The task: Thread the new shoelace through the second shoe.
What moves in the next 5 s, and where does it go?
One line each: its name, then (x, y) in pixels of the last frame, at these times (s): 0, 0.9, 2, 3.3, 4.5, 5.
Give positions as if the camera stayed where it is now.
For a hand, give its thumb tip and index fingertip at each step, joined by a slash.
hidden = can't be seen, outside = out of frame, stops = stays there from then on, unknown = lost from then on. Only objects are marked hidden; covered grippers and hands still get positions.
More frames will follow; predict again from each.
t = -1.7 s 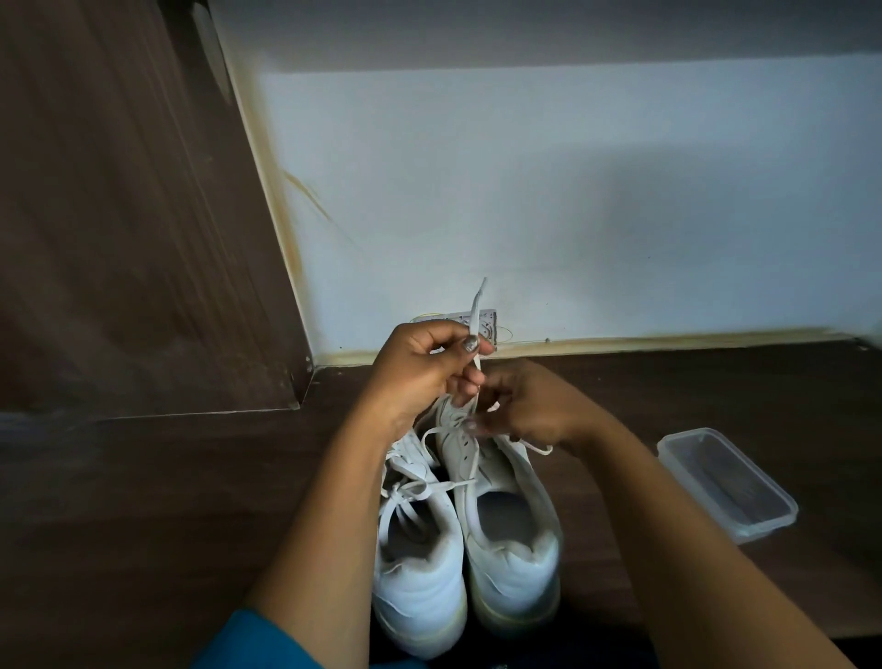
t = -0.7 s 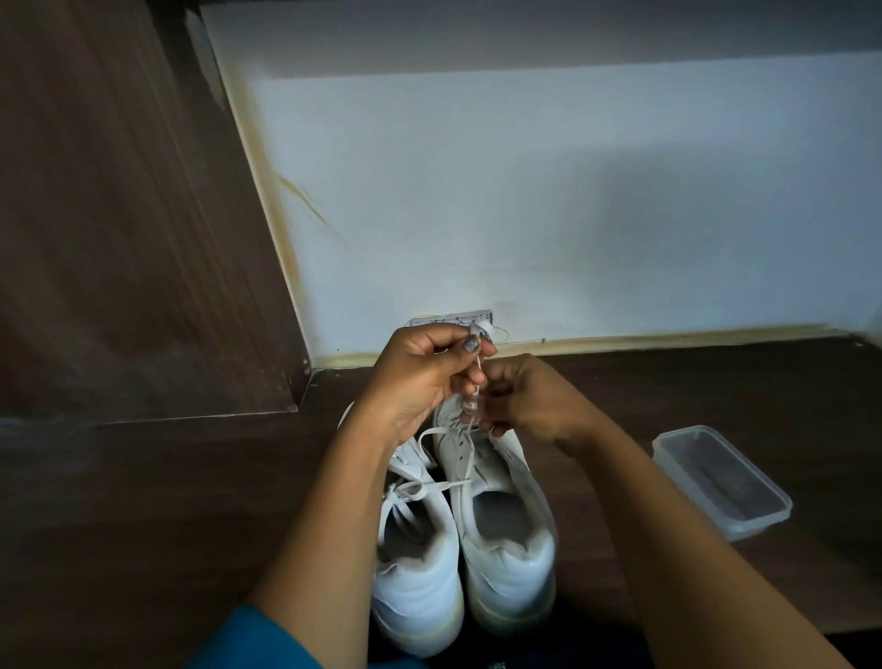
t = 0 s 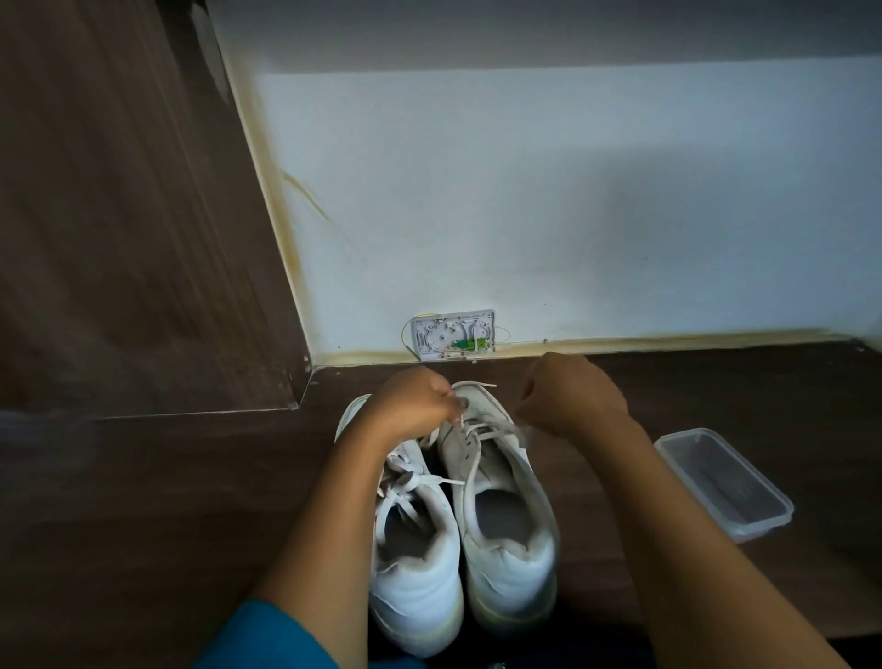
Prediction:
white shoelace: (475, 422) (471, 356) (514, 387) (505, 419) (501, 421) (497, 424)
left hand: (465, 401)/(456, 419) (494, 299)/(510, 289) (532, 419)/(509, 435) (509, 392)/(488, 407) (483, 442)/(486, 439) (481, 444)/(486, 442)
right hand: (527, 408)/(523, 410) (446, 369)/(456, 384) (540, 332)/(533, 301) (522, 379)/(519, 396) (507, 419)/(505, 430) (501, 425)/(507, 438)

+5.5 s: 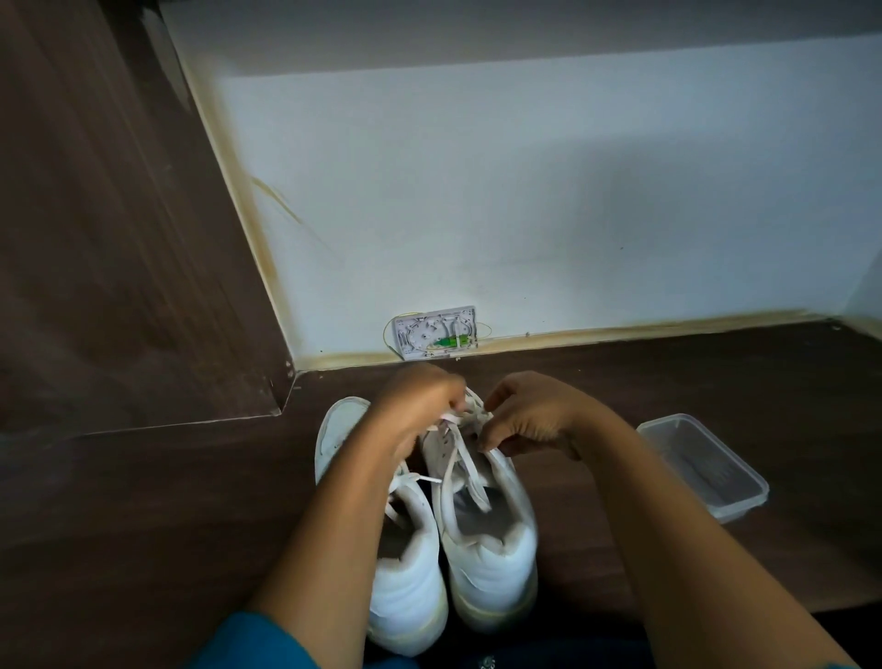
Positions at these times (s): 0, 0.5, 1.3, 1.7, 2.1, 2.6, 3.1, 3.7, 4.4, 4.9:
white shoelace: (466, 418) (469, 389) (482, 404) (490, 432) (467, 395) (466, 384) (456, 407) (428, 394) (427, 394) (444, 421)
left hand: (455, 401)/(457, 402) (432, 329)/(446, 326) (456, 389)/(458, 375) (452, 431)/(464, 428) (459, 331)/(468, 363) (426, 286)/(406, 327) (463, 360)/(455, 397) (372, 246)/(389, 261) (374, 280)/(390, 253) (475, 374)/(480, 358)
right hand: (478, 455)/(478, 427) (480, 392)/(469, 385) (489, 348)/(490, 369) (513, 396)/(525, 400) (465, 421)/(457, 407) (513, 326)/(516, 346) (471, 399)/(455, 408) (455, 454)/(483, 438) (494, 432)/(499, 444) (507, 439)/(499, 440)

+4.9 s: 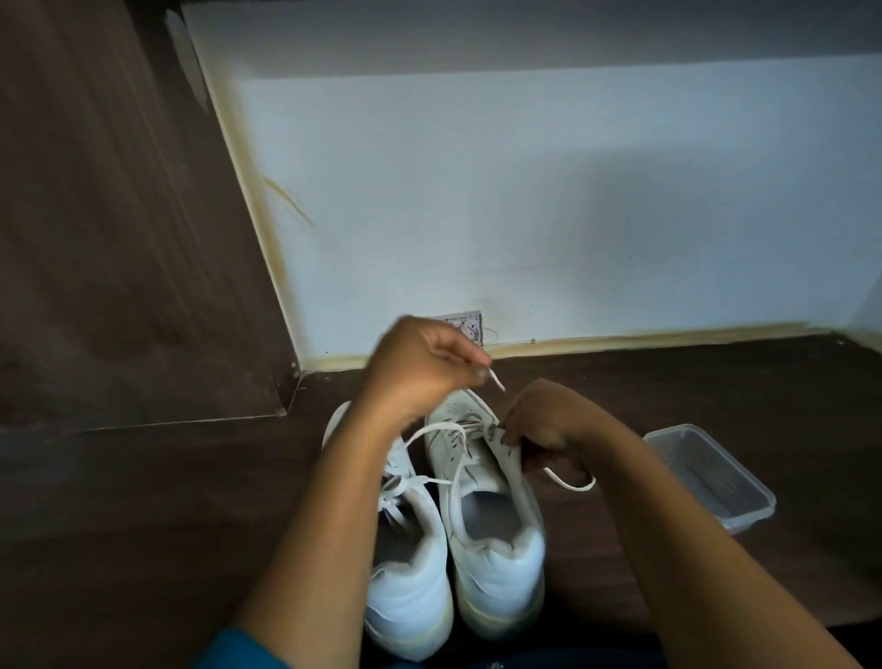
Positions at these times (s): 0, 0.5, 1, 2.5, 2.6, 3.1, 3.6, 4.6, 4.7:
white shoelace: (455, 426) (496, 422) (493, 434) (514, 418) (512, 416) (490, 420) (505, 418) (507, 421) (511, 422)
white sneaker: (488, 513) (490, 514) (491, 513) (516, 494) (513, 496) (488, 509) stops
left hand: (486, 380)/(492, 364) (496, 417)/(496, 427) (481, 429)/(484, 441) (511, 418)/(515, 417) (515, 413)/(507, 420) (500, 370)/(509, 374) (513, 421)/(503, 425) (508, 434)/(519, 426) (513, 445)/(515, 442)
right hand: (514, 445)/(506, 446) (512, 448)/(513, 446) (514, 447)/(511, 448) (525, 409)/(512, 416) (525, 409)/(514, 413) (512, 412)/(507, 397) (522, 404)/(515, 397) (519, 418)/(518, 430) (532, 417)/(527, 426)

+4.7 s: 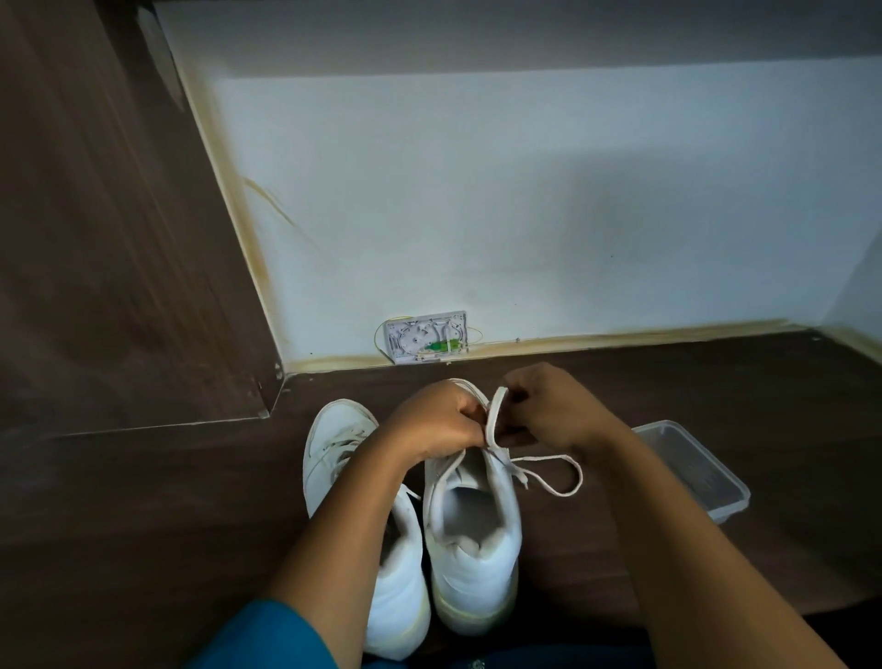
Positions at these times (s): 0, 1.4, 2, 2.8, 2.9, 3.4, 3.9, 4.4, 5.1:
white shoelace: (492, 421) (493, 420) (501, 418) (493, 401) (483, 415) (498, 424) (456, 432) stops
left hand: (494, 443)/(496, 440) (461, 442)/(468, 422) (460, 434)/(462, 430) (490, 408)/(481, 348) (488, 389)/(493, 326) (420, 317)/(426, 362) (431, 445)/(449, 419) (435, 440)/(443, 425) (446, 434)/(454, 424)
right hand: (512, 416)/(507, 424) (510, 396)/(516, 412) (509, 397)/(509, 404) (464, 362)/(447, 360) (459, 362)/(446, 369) (538, 365)/(520, 371) (450, 418)/(473, 445) (465, 462)/(481, 450) (463, 457)/(460, 451)

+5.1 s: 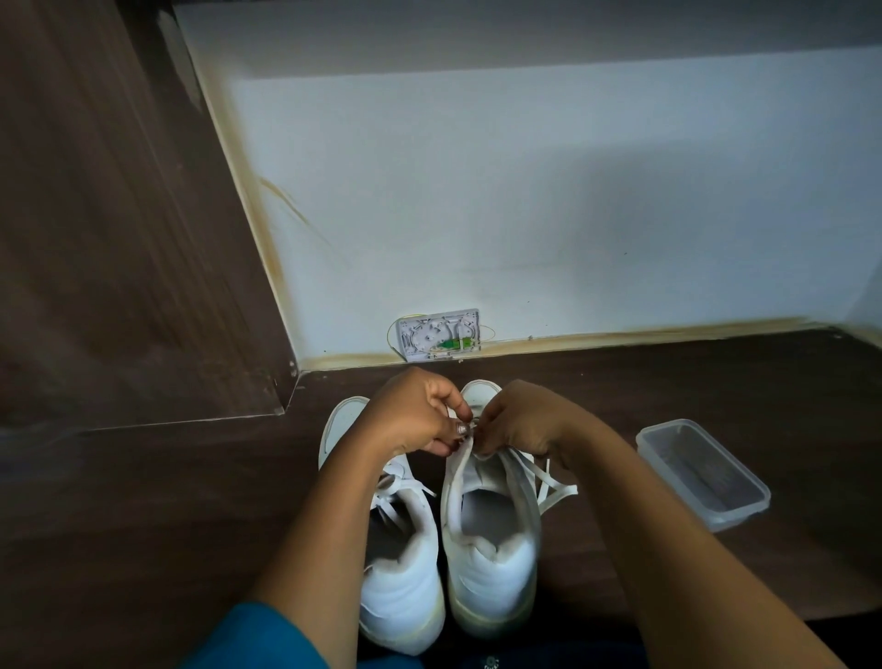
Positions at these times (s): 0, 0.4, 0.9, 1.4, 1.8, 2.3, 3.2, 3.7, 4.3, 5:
white shoelace: (469, 429) (478, 436) (484, 406) (488, 419) (490, 428) (489, 436) stops
left hand: (460, 432)/(469, 421) (472, 445)/(483, 422) (482, 406)/(490, 401) (471, 430)/(485, 443) (466, 415)/(472, 415) (455, 423)/(475, 425) (459, 403)/(453, 413) (457, 415)/(455, 423) (460, 438)/(472, 431) (461, 423)/(470, 425)
right hand: (478, 454)/(475, 448) (484, 445)/(488, 441) (508, 400)/(499, 411) (501, 436)/(499, 437) (511, 380)/(506, 397) (502, 409)/(497, 429) (521, 419)/(498, 427) (516, 426)/(499, 431) (522, 415)/(515, 413) (509, 420)/(498, 431)

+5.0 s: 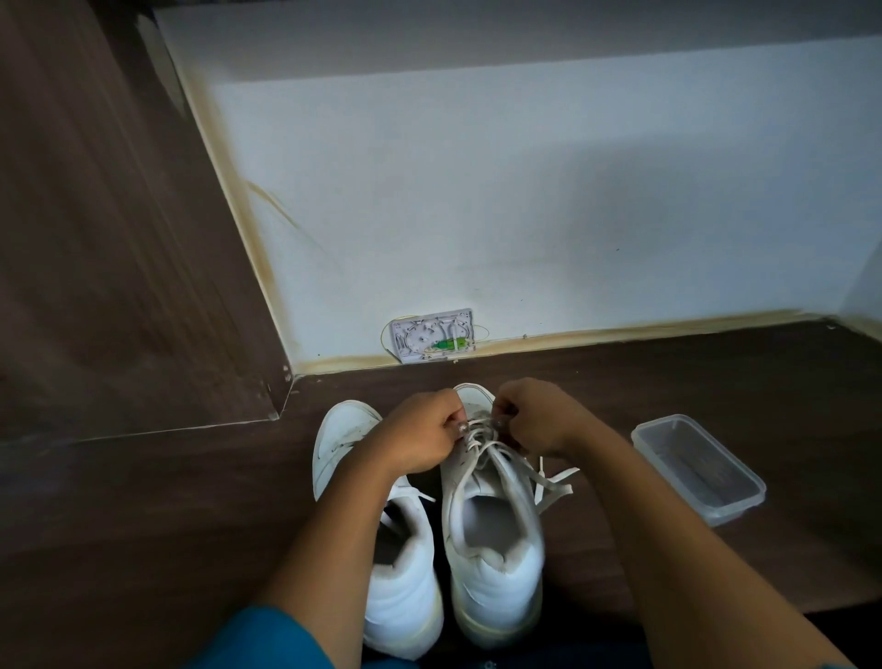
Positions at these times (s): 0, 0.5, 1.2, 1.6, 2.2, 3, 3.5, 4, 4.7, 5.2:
left hand: (455, 424)/(464, 426) (457, 425)/(461, 416) (443, 428)/(461, 416) (440, 416)/(459, 403) (464, 443)/(468, 445) (456, 445)/(474, 434) (462, 438)/(457, 442) (463, 436)/(459, 432) (450, 427)/(462, 432) (451, 427)/(456, 435)
right hand: (503, 420)/(492, 432) (509, 432)/(478, 432) (499, 435)/(484, 431) (510, 418)/(498, 423) (499, 445)/(491, 447) (508, 426)/(493, 436) (500, 432)/(494, 443) (499, 442)/(489, 445) (493, 441)/(495, 447) (503, 437)/(500, 448)

